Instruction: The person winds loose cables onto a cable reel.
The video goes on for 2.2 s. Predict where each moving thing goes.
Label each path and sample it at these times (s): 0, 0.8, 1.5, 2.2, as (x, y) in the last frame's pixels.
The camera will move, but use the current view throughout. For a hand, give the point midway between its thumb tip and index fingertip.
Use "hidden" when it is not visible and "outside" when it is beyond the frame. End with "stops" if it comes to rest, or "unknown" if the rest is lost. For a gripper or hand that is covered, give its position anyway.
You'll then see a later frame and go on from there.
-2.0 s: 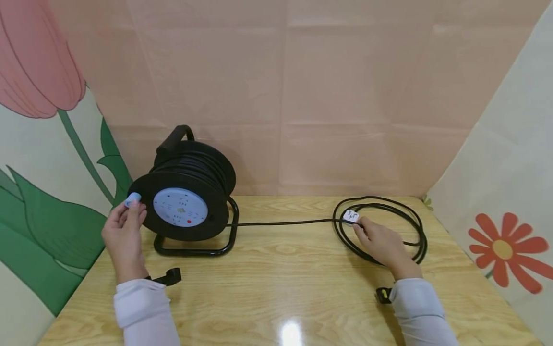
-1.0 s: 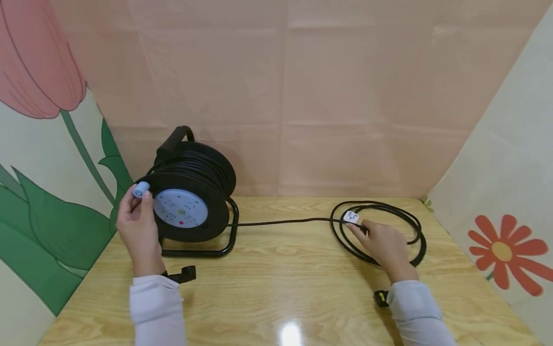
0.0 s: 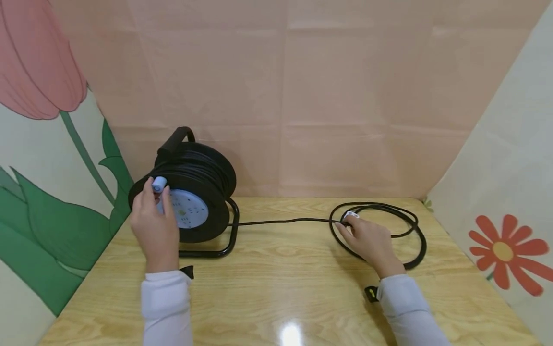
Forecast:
black cable with white plug: (342, 223) (354, 204) (354, 204) hidden
left hand: (174, 183) (197, 184) (212, 192) unknown
right hand: (355, 228) (337, 214) (324, 207) unknown

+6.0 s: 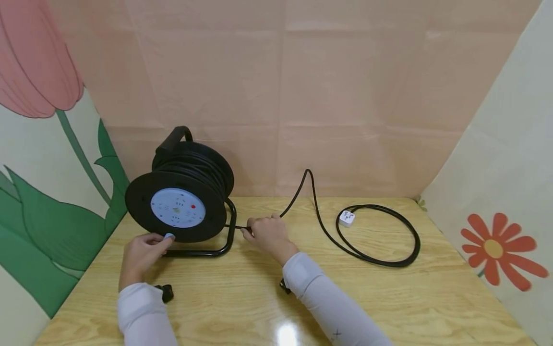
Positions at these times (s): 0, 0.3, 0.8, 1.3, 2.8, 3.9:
black cable with white plug: (325, 231) (326, 231) (328, 231) (330, 232) (356, 207) hidden
left hand: (184, 241) (172, 235) (167, 232) (166, 231) (161, 228) unknown
right hand: (261, 232) (251, 233) (253, 237) (275, 240) (379, 216) unknown

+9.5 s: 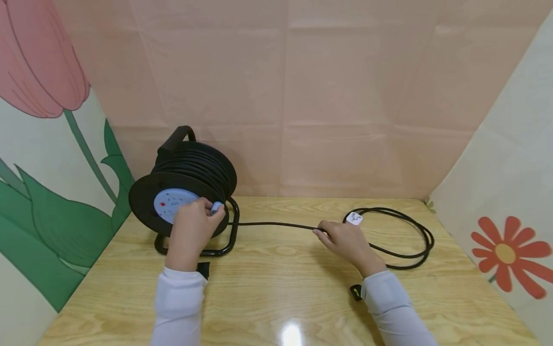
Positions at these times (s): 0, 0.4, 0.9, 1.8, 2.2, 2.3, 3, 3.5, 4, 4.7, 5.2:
black cable with white plug: (365, 210) (364, 209) (363, 209) (366, 233) (365, 230) (364, 229) (349, 219) (343, 218) (340, 220) stops
left hand: (232, 210) (234, 221) (232, 226) (230, 239) (225, 242) (224, 242) (204, 246) (195, 245) (182, 240) (163, 227) (157, 219)
right hand: (331, 233) (335, 232) (331, 234) (315, 228) (309, 227) (307, 227) (292, 226) (288, 227) (292, 226) (287, 230) (280, 230)

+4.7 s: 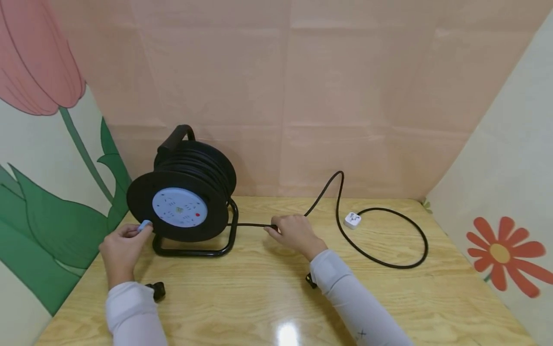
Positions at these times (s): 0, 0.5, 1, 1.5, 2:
left hand: (162, 227) (155, 219) (149, 209) (147, 196) unknown
right hand: (286, 230) (279, 230) (272, 233) (266, 232) unknown

